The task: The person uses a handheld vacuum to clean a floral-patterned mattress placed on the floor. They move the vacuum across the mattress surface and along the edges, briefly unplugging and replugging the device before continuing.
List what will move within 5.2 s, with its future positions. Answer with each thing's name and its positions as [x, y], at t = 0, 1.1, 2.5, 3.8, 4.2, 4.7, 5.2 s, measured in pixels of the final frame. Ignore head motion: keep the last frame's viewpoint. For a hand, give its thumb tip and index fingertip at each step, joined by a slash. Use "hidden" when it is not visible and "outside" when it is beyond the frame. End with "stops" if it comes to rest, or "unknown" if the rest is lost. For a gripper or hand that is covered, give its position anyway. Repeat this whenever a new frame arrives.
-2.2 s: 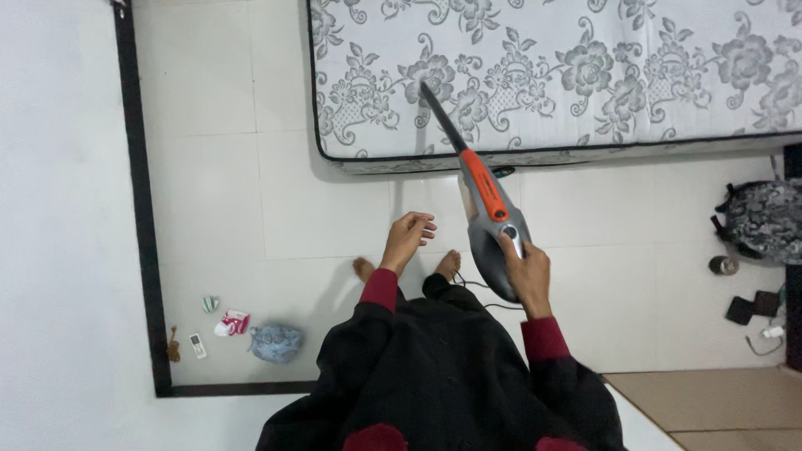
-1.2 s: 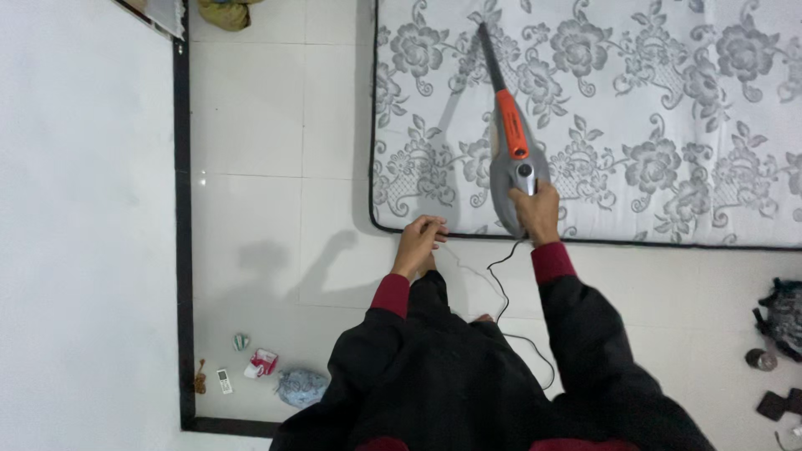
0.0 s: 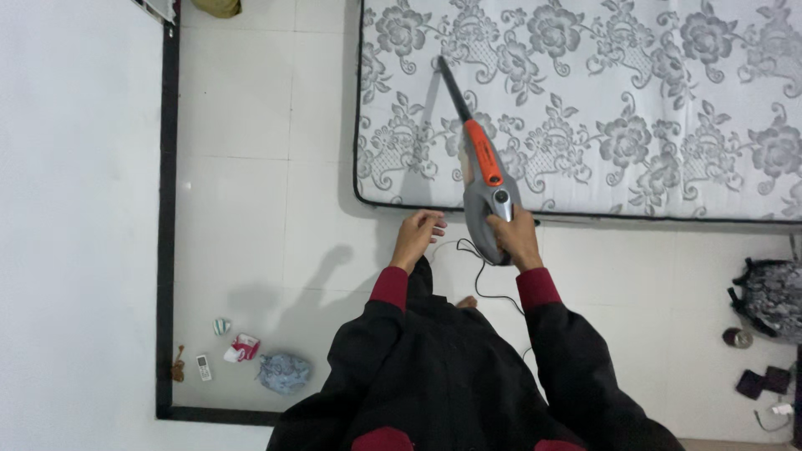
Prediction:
grey and orange handheld vacuum: [490, 178] [466, 71] [490, 135] [502, 114] [561, 190] [601, 230] [593, 155]
left hand: [432, 216]/[441, 216] [411, 149]/[420, 151] [422, 181]/[430, 187] [434, 159]/[442, 163] [479, 186]/[486, 190] [529, 223]/[533, 227] [515, 193]/[520, 196]
right hand: [491, 218]/[497, 222] [463, 105]/[468, 112] [487, 163]/[493, 180] [497, 141]/[507, 158] [559, 218]/[564, 230] [599, 260]/[602, 276] [588, 180]/[593, 195]

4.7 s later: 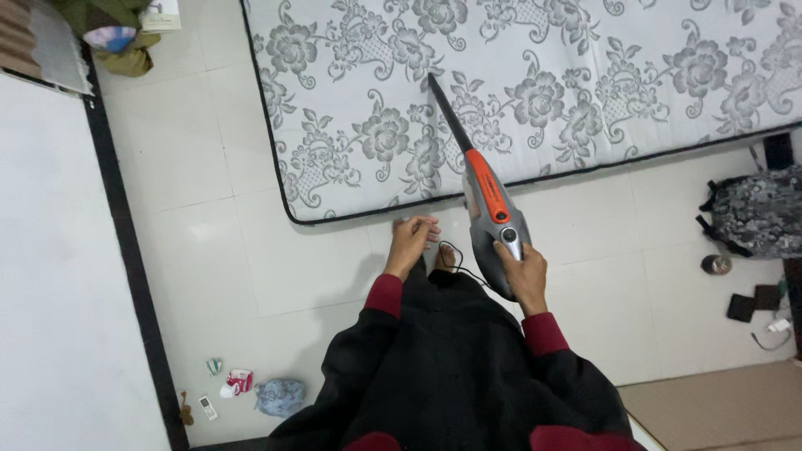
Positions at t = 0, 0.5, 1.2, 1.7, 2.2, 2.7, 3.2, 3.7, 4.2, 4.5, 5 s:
grey and orange handheld vacuum: [495, 214] [473, 140] [489, 134] [548, 221] [620, 280] [622, 327] [559, 348] [561, 325] [594, 290] [623, 293] [656, 272]
left hand: [427, 222]/[436, 224] [408, 196]/[417, 196] [422, 171]/[431, 173] [477, 214]/[485, 215] [533, 249]/[538, 252] [521, 271]/[524, 275] [468, 290]/[473, 294] [474, 284]/[477, 287] [513, 265]/[513, 270] [547, 252]/[546, 256] [587, 240]/[585, 247]
right hand: [497, 245]/[507, 258] [472, 167]/[486, 179] [490, 161]/[502, 176] [551, 251]/[561, 264] [619, 311]/[622, 324] [619, 356]/[611, 371] [556, 377]/[547, 393] [550, 354]/[535, 359] [587, 315]/[569, 320] [621, 326]/[607, 330] [660, 301]/[646, 310]

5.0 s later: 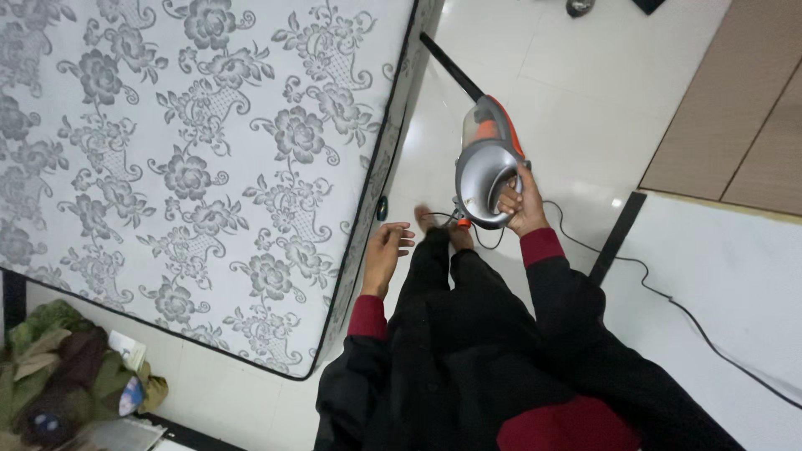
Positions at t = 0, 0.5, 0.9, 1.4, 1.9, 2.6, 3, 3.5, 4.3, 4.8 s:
grey and orange handheld vacuum: [489, 150] [492, 116] [518, 45] [567, 26] [559, 34] [572, 3] [577, 4] [569, 22] [578, 3] outside
left hand: [397, 228]/[407, 227] [382, 160]/[394, 159] [425, 120]/[436, 123] [500, 85]/[502, 111] [538, 68]/[531, 108] [544, 47]/[546, 79] [541, 53]/[542, 83] [543, 63]/[539, 100] [561, 39]/[550, 76] [558, 9]/[556, 51]
right hand: [519, 164]/[517, 184] [514, 141]/[512, 167] [542, 67]/[537, 96] [618, 48]/[609, 73] [611, 45]/[604, 69] [603, 38]/[610, 42] [615, 32]/[612, 36] [604, 61]/[603, 61] [607, 51]/[617, 48] [604, 17]/[612, 12]

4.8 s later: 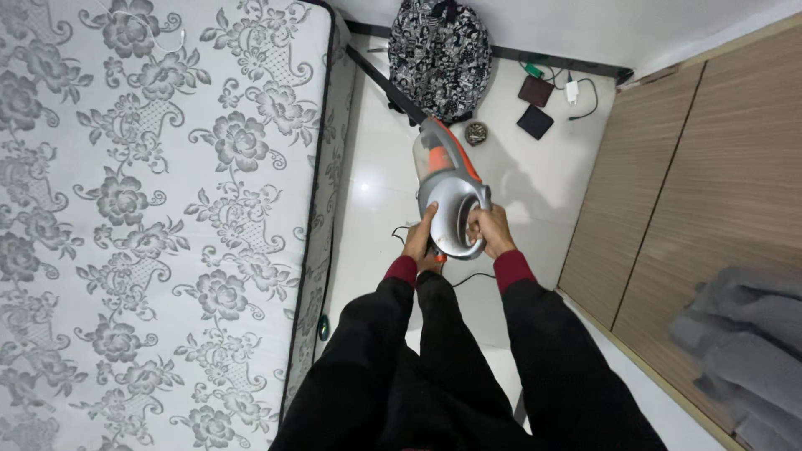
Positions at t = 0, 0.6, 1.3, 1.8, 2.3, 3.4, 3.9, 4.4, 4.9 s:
grey and orange handheld vacuum: [446, 175] [438, 209] [444, 232] [421, 321] [417, 343] [416, 419] outside outside outside
left hand: [434, 205]/[443, 226] [427, 241]/[431, 256] [433, 264]/[435, 270] [414, 352]/[411, 351] [408, 377]/[416, 367] [412, 445]/[428, 423] outside outside outside
right hand: [471, 218]/[476, 217] [461, 255]/[466, 251] [468, 275]/[472, 270] [445, 371]/[448, 363] [442, 390]/[445, 384] outside outside outside outside

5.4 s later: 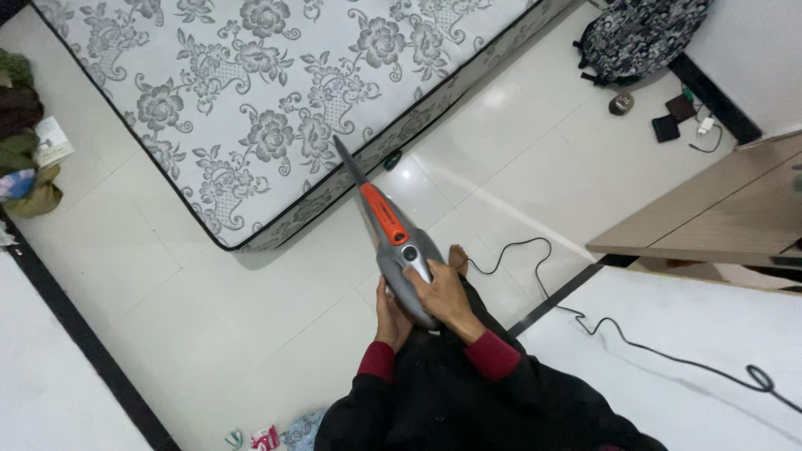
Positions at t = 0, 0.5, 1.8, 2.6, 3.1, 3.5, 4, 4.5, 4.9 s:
grey and orange handheld vacuum: [397, 239] [413, 210] [424, 203] [497, 139] [530, 51] outside outside outside outside
left hand: [379, 279]/[410, 271] [387, 265]/[404, 260] [387, 260]/[398, 251] [490, 167]/[505, 182] [533, 91]/[533, 107] [574, 35]/[577, 44] [633, 1]/[628, 13] outside [667, 18]/[663, 24]
right hand: [407, 269]/[411, 280] [427, 230]/[437, 245] [442, 213]/[454, 237] [518, 155]/[508, 185] [552, 72]/[530, 95] [591, 14]/[573, 37] [678, 3]/[658, 28] [717, 2]/[702, 17] [701, 81]/[696, 87]

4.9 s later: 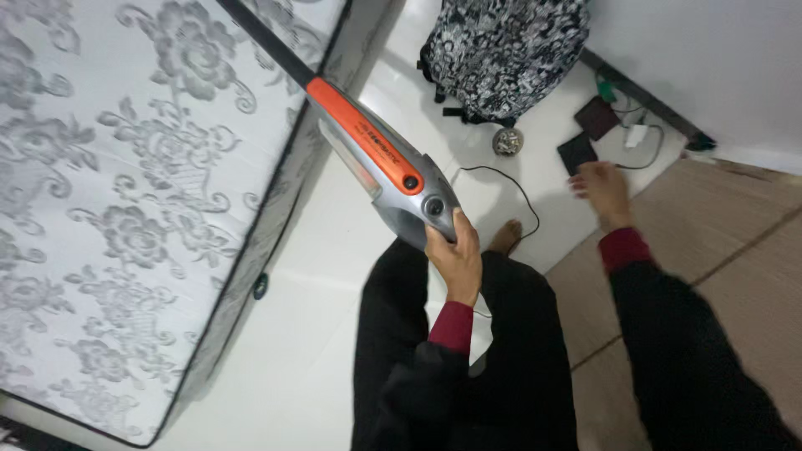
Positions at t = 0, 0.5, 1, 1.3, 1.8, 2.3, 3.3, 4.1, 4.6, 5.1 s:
grey and orange handheld vacuum: [391, 169] [410, 159] [395, 160] [370, 177] [231, 354] outside outside outside outside outside
small green lighter: [606, 90] [606, 90] [590, 98] [614, 116] [390, 325] outside hidden hidden hidden hidden
left hand: [457, 212]/[456, 215] [469, 191]/[469, 198] [455, 194]/[456, 199] [425, 222]/[428, 230] [290, 391]/[297, 400] outside outside outside outside outside/[246, 447]
right hand: [584, 161]/[581, 162] [611, 101]/[615, 104] [605, 96]/[607, 93] [616, 124]/[614, 123] [437, 278]/[431, 252] [514, 416]/[522, 402] outside/[403, 438] outside outside outside

